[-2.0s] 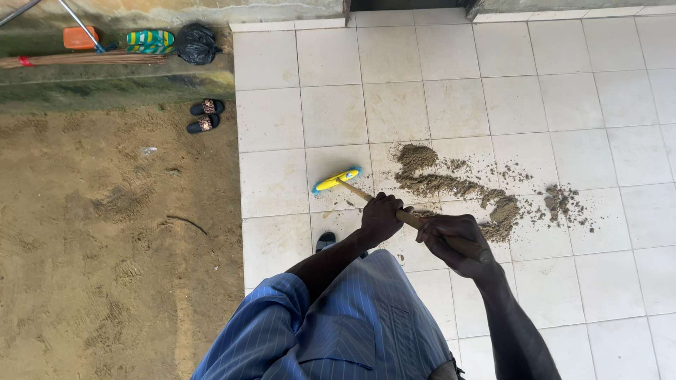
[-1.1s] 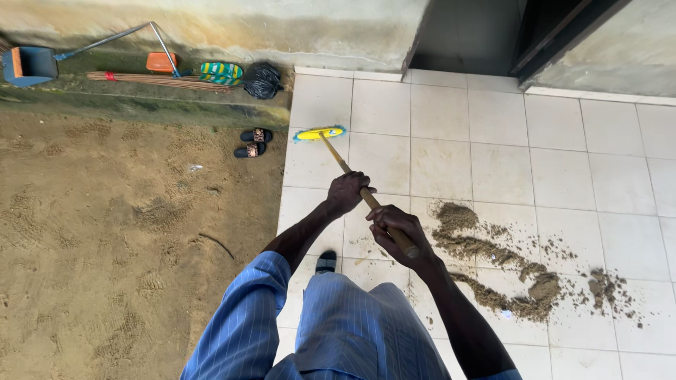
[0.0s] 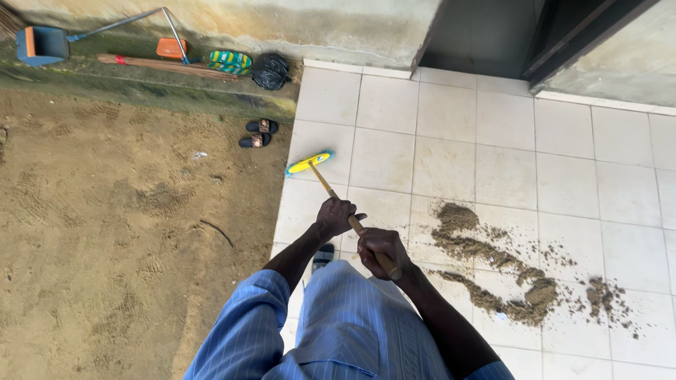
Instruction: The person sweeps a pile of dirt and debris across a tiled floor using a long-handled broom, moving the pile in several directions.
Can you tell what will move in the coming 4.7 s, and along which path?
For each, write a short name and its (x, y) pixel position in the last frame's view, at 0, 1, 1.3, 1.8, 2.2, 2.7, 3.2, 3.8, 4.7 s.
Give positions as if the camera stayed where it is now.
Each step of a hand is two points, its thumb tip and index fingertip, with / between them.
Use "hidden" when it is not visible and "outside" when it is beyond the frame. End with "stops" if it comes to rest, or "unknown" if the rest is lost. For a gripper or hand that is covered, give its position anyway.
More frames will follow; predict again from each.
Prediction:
long-handled broom with yellow head: (331, 192) (414, 286) (375, 251) (330, 231) (340, 258) (406, 301) (461, 338) (392, 255) (485, 285)
left hand: (363, 217)/(349, 216) (451, 294)/(446, 293) (413, 260)/(402, 259) (355, 244)/(346, 240) (374, 270)/(361, 268) (432, 290)/(418, 295) (480, 319)/(472, 310) (404, 252)/(407, 249) (502, 282)/(498, 276)
right hand: (361, 251)/(369, 253) (500, 341)/(508, 350) (437, 313)/(444, 322) (359, 294)/(365, 297) (386, 326)/(396, 332) (489, 368)/(501, 367) (565, 375)/(578, 375) (465, 300)/(467, 302) (587, 322)/(594, 327)

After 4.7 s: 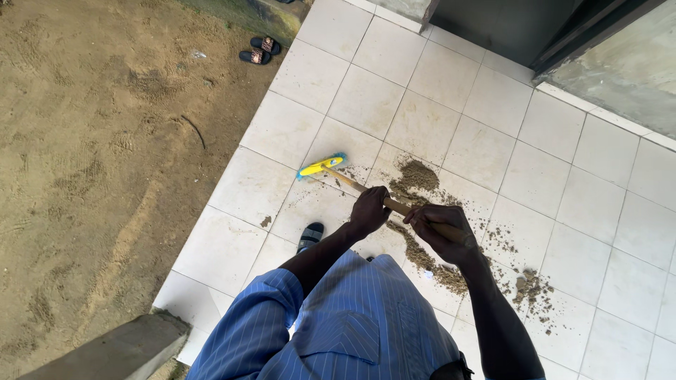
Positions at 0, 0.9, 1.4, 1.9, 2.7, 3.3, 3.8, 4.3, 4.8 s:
long-handled broom with yellow head: (357, 187) (353, 148) (355, 129) (392, 179) (415, 230) (297, 155) (307, 207) (375, 274) (404, 289)
left hand: (390, 206)/(386, 198) (374, 171)/(382, 167) (373, 153)/(373, 152) (408, 197)/(411, 196) (428, 238)/(432, 237) (317, 167)/(320, 167) (331, 217)/(331, 215) (392, 269)/(395, 266) (421, 274)/(426, 272)
right hand: (413, 221)/(419, 228) (399, 189)/(417, 200) (386, 162)/(385, 166) (461, 214)/(457, 224) (477, 286)/(489, 298) (335, 204)/(341, 206) (347, 262)/(355, 266) (439, 329)/(444, 335) (507, 376)/outside

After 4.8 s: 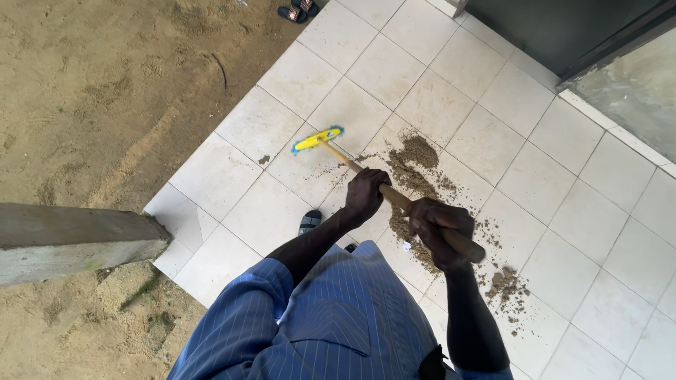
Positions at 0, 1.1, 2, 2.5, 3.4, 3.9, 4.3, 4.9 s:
long-handled broom with yellow head: (354, 167) (312, 153) (272, 141) (265, 148) (311, 123) (295, 39) (283, 35) (307, 64)
left hand: (381, 186)/(385, 184) (345, 175)/(347, 170) (313, 162)/(319, 153) (313, 166)/(315, 155) (347, 153)/(349, 150) (320, 81)/(322, 82) (306, 75)/(309, 72) (333, 105)/(330, 93)
right hand: (415, 222)/(427, 238) (350, 173)/(349, 190) (325, 158)/(328, 153) (322, 149)/(314, 143) (403, 89)/(400, 83) (313, 64)/(319, 68) (290, 53)/(294, 55) (333, 68)/(335, 79)

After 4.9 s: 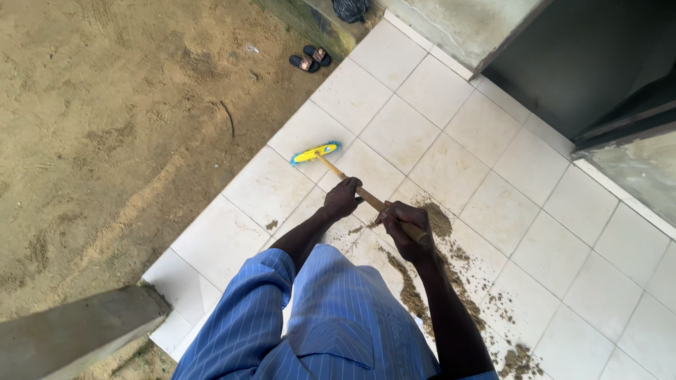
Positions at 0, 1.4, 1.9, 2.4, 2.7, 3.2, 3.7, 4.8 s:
long-handled broom with yellow head: (341, 175) (408, 253) (403, 264) (355, 205) (309, 170) (292, 218) (335, 310) outside
left hand: (363, 199)/(359, 185) (435, 268)/(442, 259) (429, 278)/(439, 265) (372, 217)/(379, 214) (325, 185)/(329, 182) (313, 234)/(314, 225) (356, 302)/(355, 291) (345, 356)/(355, 349)
right hand: (386, 216)/(388, 229) (556, 354)/(537, 370) (555, 353)/(577, 358) (411, 282)/(414, 298) (336, 258)/(343, 260) (320, 296)/(330, 302) outside outside

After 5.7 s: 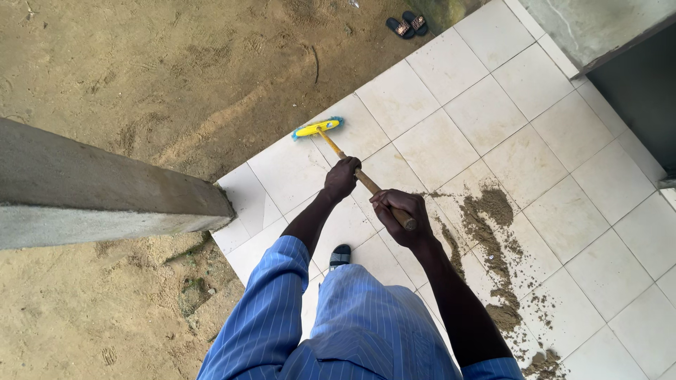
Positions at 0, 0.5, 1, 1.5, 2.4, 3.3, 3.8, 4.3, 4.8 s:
long-handled broom with yellow head: (340, 154) (381, 221) (429, 295) (439, 316) (417, 293) (391, 254) (374, 234) (369, 228) (346, 196)
left hand: (357, 175)/(359, 168) (395, 231)/(395, 220) (447, 297)/(448, 283) (459, 303)/(465, 300) (446, 291)/(449, 278) (419, 249)/(420, 240) (400, 226)/(402, 218) (403, 222)/(395, 208) (375, 196)/(380, 188)
right hand: (377, 203)/(383, 210) (446, 275)/(448, 279) (535, 370)/(532, 375) outside (585, 371)/(577, 364) (497, 283)/(494, 296) (455, 246)/(459, 264) (432, 217)/(440, 235) (423, 210)/(429, 229)

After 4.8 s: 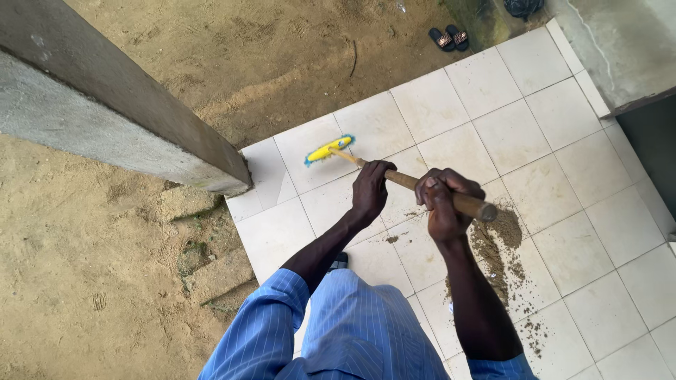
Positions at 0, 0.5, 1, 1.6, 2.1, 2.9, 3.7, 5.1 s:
long-handled broom with yellow head: (359, 163) (338, 148) (373, 195) (424, 280) (414, 210) (434, 244) (424, 316) (303, 243)
left hand: (385, 175)/(392, 168) (357, 171)/(361, 165) (390, 215)/(392, 196) (443, 277)/(446, 272) (426, 221)/(433, 216) (448, 254)/(450, 248) (428, 301)/(435, 297) (333, 248)/(329, 238)
right hand: (433, 180)/(435, 200) (390, 186)/(391, 198) (448, 234)/(449, 249) (538, 350)/(541, 366) (506, 284)/(509, 297) (531, 303)/(528, 321) outside (361, 320)/(369, 322)

